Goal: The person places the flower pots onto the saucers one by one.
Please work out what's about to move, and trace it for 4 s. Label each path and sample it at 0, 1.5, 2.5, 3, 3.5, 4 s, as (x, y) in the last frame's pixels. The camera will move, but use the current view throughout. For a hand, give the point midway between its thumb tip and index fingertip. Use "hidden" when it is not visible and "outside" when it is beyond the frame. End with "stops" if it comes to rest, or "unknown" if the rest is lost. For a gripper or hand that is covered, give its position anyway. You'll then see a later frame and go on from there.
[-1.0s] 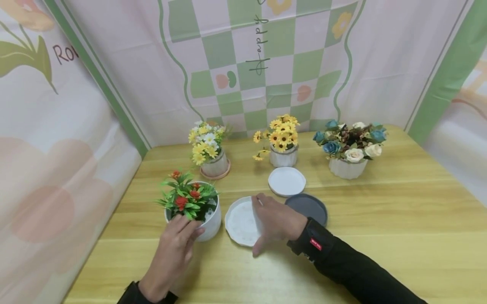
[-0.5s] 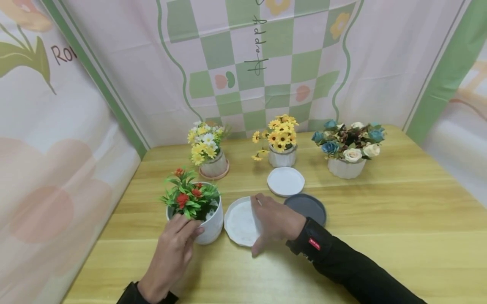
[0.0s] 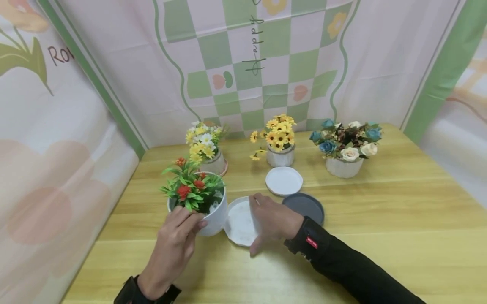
white pot with red flowers: (199, 203) (247, 209) (244, 210) (245, 210) (244, 210) (237, 206)
large white faceted saucer: (245, 221) (245, 221) (245, 221) (248, 236) (249, 237) (242, 234)
left hand: (217, 223) (260, 229) (238, 224) (246, 218) (245, 217) (242, 214)
right hand: (260, 223) (271, 218) (269, 218) (268, 221) (267, 219) (261, 219)

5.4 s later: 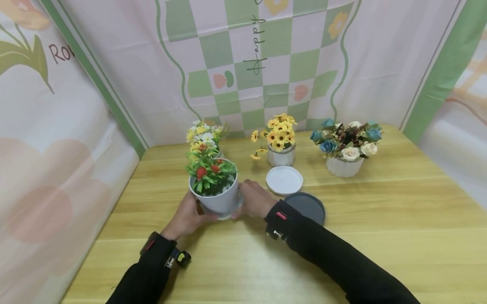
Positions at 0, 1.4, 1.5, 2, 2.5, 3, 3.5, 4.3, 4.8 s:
white pot with red flowers: (215, 187) (210, 180) (210, 179) (207, 176) (205, 171) (203, 168) stops
large white faceted saucer: (223, 211) (218, 205) (218, 204) (214, 200) (213, 196) (211, 191) (209, 188) (211, 185) (211, 185)
left hand: (224, 196) (218, 191) (217, 190) (215, 187) (213, 184) (211, 180) (209, 176) (209, 180) (220, 197)
right hand: (244, 206) (239, 200) (239, 199) (236, 194) (232, 190) (231, 185) (230, 182) (236, 189) (285, 185)

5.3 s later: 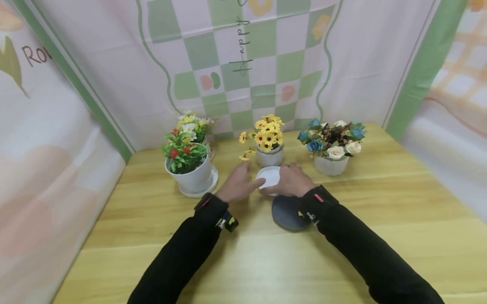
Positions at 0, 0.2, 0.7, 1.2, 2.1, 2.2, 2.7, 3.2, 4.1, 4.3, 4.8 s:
small white round saucer: (272, 180) (273, 180) (272, 179) (269, 182) (270, 204) (270, 206) (268, 223) stops
pot with yellow daisies: (269, 146) (269, 146) (269, 146) (269, 146) (269, 146) (269, 146) (269, 146) (269, 147) (261, 156) (257, 159) (253, 164)
dark gray saucer: (292, 212) (292, 212) (292, 212) (292, 212) (304, 236) (305, 240) (313, 249) stops
left hand: (267, 170) (274, 160) (283, 147) (282, 152) (282, 150) (282, 150) (282, 151) (280, 154) (272, 166) (272, 165) (267, 173)
right hand: (281, 184) (279, 187) (279, 188) (280, 193) (283, 212) (283, 215) (282, 229) stops

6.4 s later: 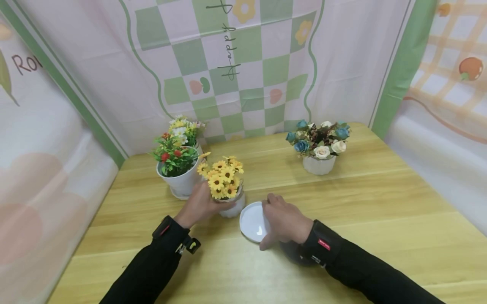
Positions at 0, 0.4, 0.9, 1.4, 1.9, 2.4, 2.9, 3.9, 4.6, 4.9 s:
small white round saucer: (259, 222) (259, 222) (259, 222) (259, 222) (259, 222) (259, 222) (259, 222) (259, 222) (257, 235) (257, 235)
pot with yellow daisies: (227, 189) (222, 197) (218, 205) (217, 206) (221, 198) (246, 201) (260, 206) (257, 208) stops
left hand: (242, 188) (238, 197) (234, 206) (234, 207) (238, 198) (263, 202) (277, 207) (276, 210) (270, 218) (268, 217)
right hand: (272, 226) (272, 227) (272, 227) (272, 226) (272, 227) (272, 221) (284, 213) (274, 220) (278, 230) (274, 224)

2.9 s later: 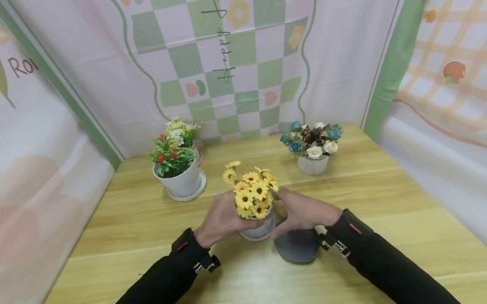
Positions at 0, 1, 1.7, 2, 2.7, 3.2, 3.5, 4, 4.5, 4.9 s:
small white round saucer: (256, 230) (256, 230) (251, 232) (250, 232) (243, 229) (237, 225) (234, 221) (229, 215) (225, 210) (224, 206)
pot with yellow daisies: (255, 205) (253, 207) (251, 207) (251, 207) (245, 202) (239, 198) (236, 195) (230, 190) (226, 184) (224, 180)
left hand: (271, 206) (271, 208) (265, 217) (263, 216) (257, 214) (252, 209) (248, 206) (244, 201) (240, 194) (240, 191)
right hand: (279, 211) (269, 219) (273, 228) (269, 223) (259, 216) (254, 213) (255, 212) (250, 208) (249, 203) (246, 199)

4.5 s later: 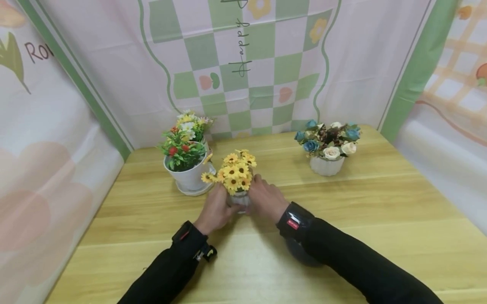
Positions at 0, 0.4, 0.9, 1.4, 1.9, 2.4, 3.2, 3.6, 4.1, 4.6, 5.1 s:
small white round saucer: (241, 209) (239, 204) (238, 201) (237, 198) (236, 195) (234, 192) (232, 189) (231, 188) (229, 186) (226, 183) (224, 181)
pot with yellow daisies: (237, 182) (236, 177) (233, 174) (232, 172) (230, 170) (229, 167) (228, 165) (225, 164) (224, 162) (221, 160) (219, 159)
left hand: (252, 192) (252, 189) (250, 186) (249, 183) (246, 181) (245, 178) (242, 176) (240, 174) (236, 172) (234, 171) (232, 172)
right hand: (260, 202) (257, 197) (256, 194) (254, 190) (252, 187) (250, 182) (248, 178) (245, 176) (240, 172) (239, 169) (236, 168)

